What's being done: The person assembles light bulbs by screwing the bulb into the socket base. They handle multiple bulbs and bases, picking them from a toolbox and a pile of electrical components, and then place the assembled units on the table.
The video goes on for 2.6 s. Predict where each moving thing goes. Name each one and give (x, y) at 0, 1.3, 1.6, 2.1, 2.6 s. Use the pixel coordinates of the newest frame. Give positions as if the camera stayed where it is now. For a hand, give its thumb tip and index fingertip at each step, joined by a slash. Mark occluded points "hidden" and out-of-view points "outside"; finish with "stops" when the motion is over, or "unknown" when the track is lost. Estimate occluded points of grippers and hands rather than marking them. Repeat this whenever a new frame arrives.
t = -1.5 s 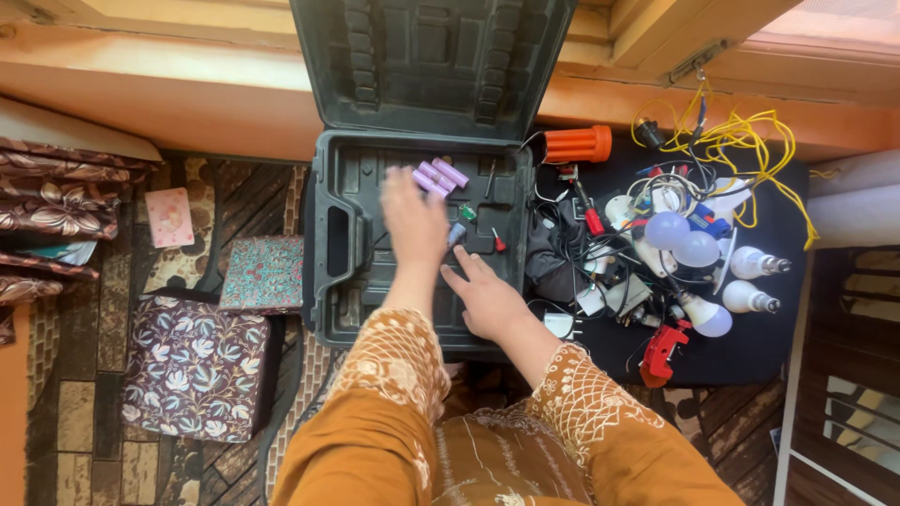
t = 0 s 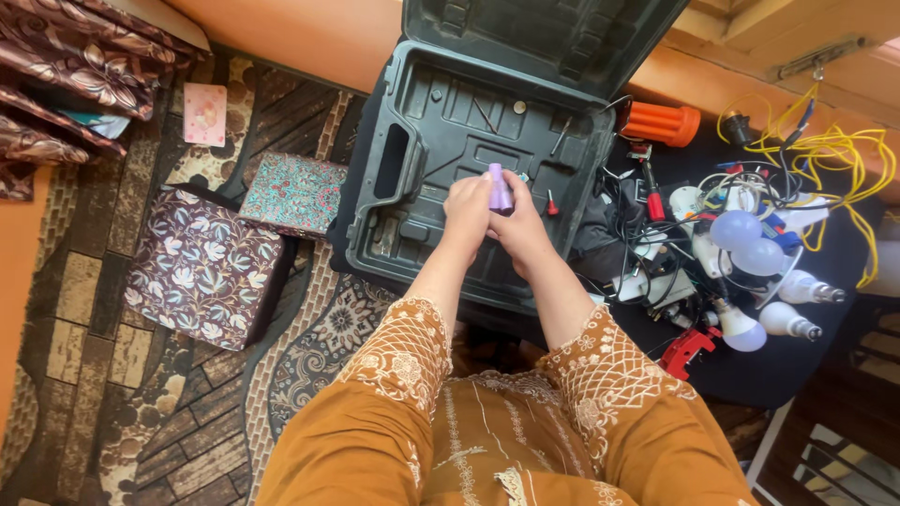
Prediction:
purple cylindrical battery: (498, 186) (641, 309) (852, 427) outside outside
small gray tool: hidden (684, 386) (747, 424) (867, 498) outside
left hand: (483, 178)/(490, 180) (636, 334)/(640, 288) (783, 409)/(790, 359) outside outside
right hand: (480, 214)/(500, 176) (670, 322)/(655, 300) (892, 483)/outside outside outside

